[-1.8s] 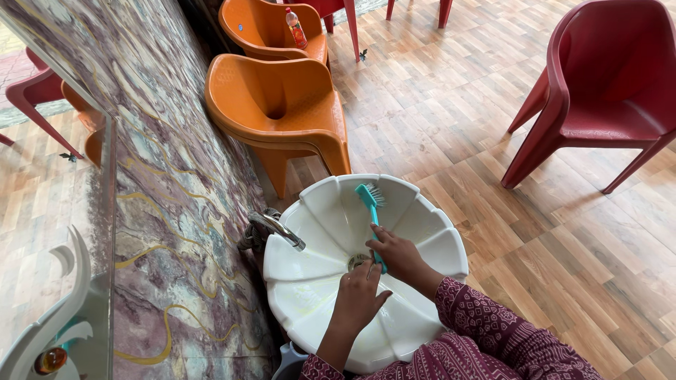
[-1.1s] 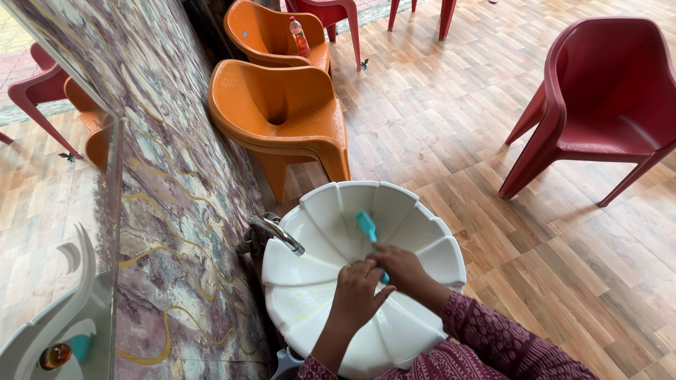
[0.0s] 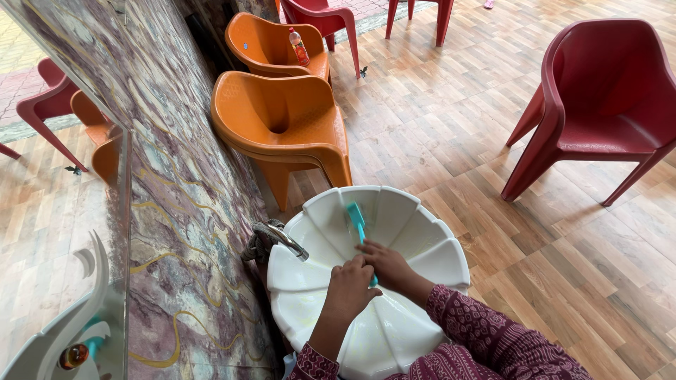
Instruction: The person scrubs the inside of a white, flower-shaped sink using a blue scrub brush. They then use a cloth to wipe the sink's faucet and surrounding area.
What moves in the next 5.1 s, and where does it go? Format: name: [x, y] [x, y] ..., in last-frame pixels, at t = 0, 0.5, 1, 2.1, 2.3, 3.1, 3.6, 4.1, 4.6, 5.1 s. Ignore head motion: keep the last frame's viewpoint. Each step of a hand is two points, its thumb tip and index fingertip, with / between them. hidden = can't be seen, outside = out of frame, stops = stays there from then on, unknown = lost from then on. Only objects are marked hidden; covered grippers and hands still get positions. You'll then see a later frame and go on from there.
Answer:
turquoise scrub brush: [362, 237] [369, 252] [377, 238] [394, 263] [399, 256] [399, 272] [400, 269] [406, 243] [403, 236] [386, 263]
left hand: [379, 295]/[368, 280] [385, 303]/[373, 289] [388, 294]/[375, 282] [418, 313]/[403, 302] [417, 311]/[404, 300] [421, 318]/[407, 306] [422, 316]/[399, 305] [414, 299]/[396, 289] [416, 298]/[400, 288] [422, 305]/[406, 296]
right hand: [366, 271]/[359, 263] [371, 281]/[362, 271] [376, 270]/[371, 263] [402, 295]/[394, 285] [401, 292]/[395, 283] [408, 309]/[404, 297] [405, 306]/[403, 299] [400, 283]/[396, 271] [401, 275]/[393, 264] [397, 296]/[385, 277]

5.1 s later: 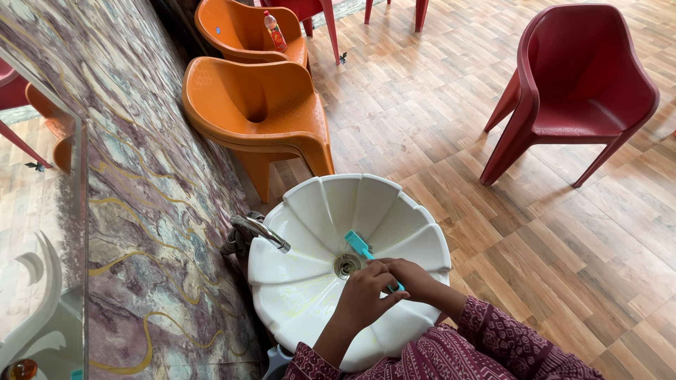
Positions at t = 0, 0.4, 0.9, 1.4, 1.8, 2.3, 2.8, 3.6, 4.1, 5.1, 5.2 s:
turquoise scrub brush: [371, 258] [367, 254] [356, 255] [341, 257] [342, 222] [346, 246] [341, 242] [356, 216] [353, 248] [361, 287] [370, 289]
left hand: [406, 298]/[390, 290] [403, 296]/[393, 287] [386, 301]/[373, 290] [387, 295]/[365, 287] [374, 281]/[360, 264] [375, 291]/[362, 281] [370, 283]/[354, 273] [372, 289]/[357, 260] [386, 296]/[375, 278] [422, 314]/[409, 297] [428, 315]/[413, 300]
right hand: [382, 290]/[369, 271] [385, 291]/[372, 271] [370, 288]/[361, 275] [354, 283]/[345, 266] [348, 258]/[340, 243] [363, 284]/[350, 262] [352, 273]/[342, 258] [357, 254]/[350, 243] [369, 284]/[360, 267] [399, 311]/[385, 295] [406, 312]/[389, 296]

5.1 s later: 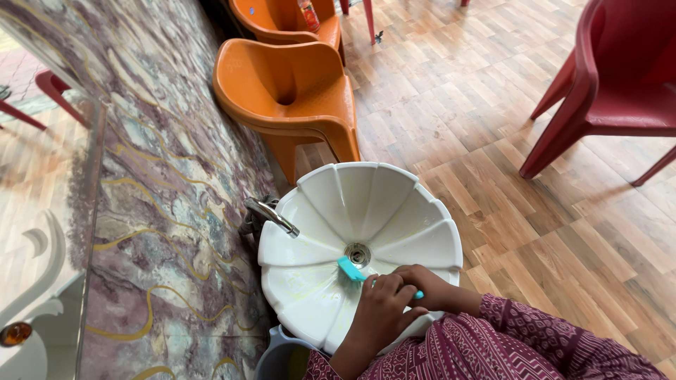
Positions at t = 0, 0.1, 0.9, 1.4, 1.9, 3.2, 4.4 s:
turquoise scrub brush: [364, 279] [374, 281] [326, 288] [352, 274] [364, 264] [394, 273] [412, 293]
left hand: [424, 313]/[411, 295] [430, 315]/[416, 298] [394, 296]/[377, 298] [405, 304]/[386, 294] [384, 289]/[370, 282] [410, 288]/[393, 283] [425, 297]/[407, 291]
right hand: [402, 306]/[389, 288] [409, 308]/[393, 290] [363, 312]/[343, 292] [375, 302]/[365, 281] [366, 294]/[364, 283] [393, 293]/[394, 283] [410, 302]/[414, 291]

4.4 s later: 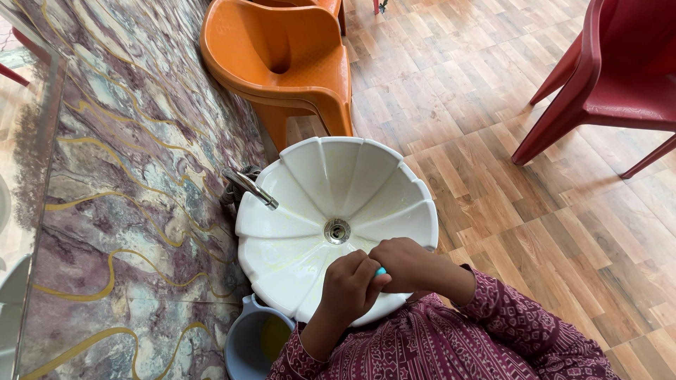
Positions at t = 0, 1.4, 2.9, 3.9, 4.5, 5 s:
turquoise scrub brush: [380, 272] [363, 250] [382, 237] [349, 221] [359, 219] [353, 234]
left hand: [389, 276]/[374, 270] [391, 264]/[374, 264] [434, 241]/[416, 234] [394, 244]/[379, 245] [400, 209]/[389, 215] [399, 221]/[388, 228]
right hand: [379, 281]/[384, 271] [374, 268]/[358, 254] [403, 250]/[395, 242] [370, 244]/[353, 238] [399, 226]/[366, 222] [390, 228]/[365, 230]

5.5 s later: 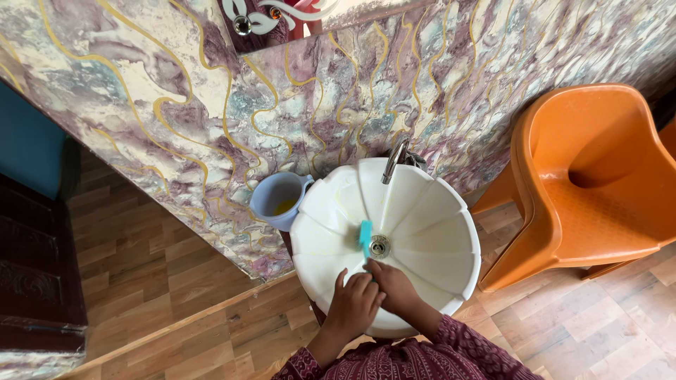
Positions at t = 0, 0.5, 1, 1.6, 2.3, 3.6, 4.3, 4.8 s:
turquoise scrub brush: [367, 253] [349, 263] [370, 252] [366, 209] [395, 238] [416, 246] [418, 214] [416, 228]
left hand: [383, 296]/[373, 291] [382, 305]/[371, 296] [395, 297]/[384, 287] [406, 263]/[389, 246] [437, 266]/[423, 262] [454, 282]/[440, 274] [451, 273]/[432, 259] [458, 251]/[445, 254]
right hand: [368, 285]/[364, 263] [360, 292]/[355, 272] [379, 285]/[367, 271] [384, 243]/[367, 234] [412, 260]/[395, 252] [434, 271]/[418, 260] [424, 257]/[410, 243] [437, 253]/[421, 247]

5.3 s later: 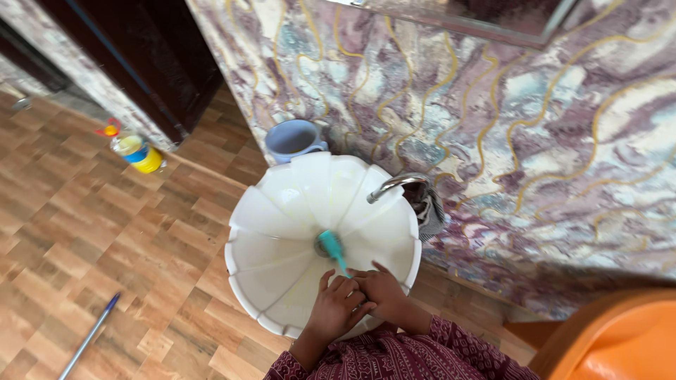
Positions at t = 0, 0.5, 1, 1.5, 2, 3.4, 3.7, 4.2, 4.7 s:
turquoise scrub brush: [342, 265] [350, 252] [339, 247] [343, 248] [349, 257] stops
grey striped cloth: [430, 214] [430, 214] [420, 209] [442, 246] [440, 299] [471, 240] [441, 202] [410, 206] [412, 200]
left hand: [372, 306]/[360, 301] [372, 302]/[364, 291] [385, 303]/[379, 292] [395, 304]/[392, 282] [418, 318]/[414, 300] [432, 275]/[432, 256] [409, 242]/[403, 240] [428, 228]/[415, 216] [428, 233]/[416, 205]
right hand: [358, 300]/[350, 285] [377, 281]/[360, 263] [411, 228]/[431, 198] [457, 242]/[445, 239] [463, 289]/[441, 288] [486, 226]/[479, 214] [445, 193]/[436, 172] [397, 211]/[396, 191] [404, 209]/[397, 193]

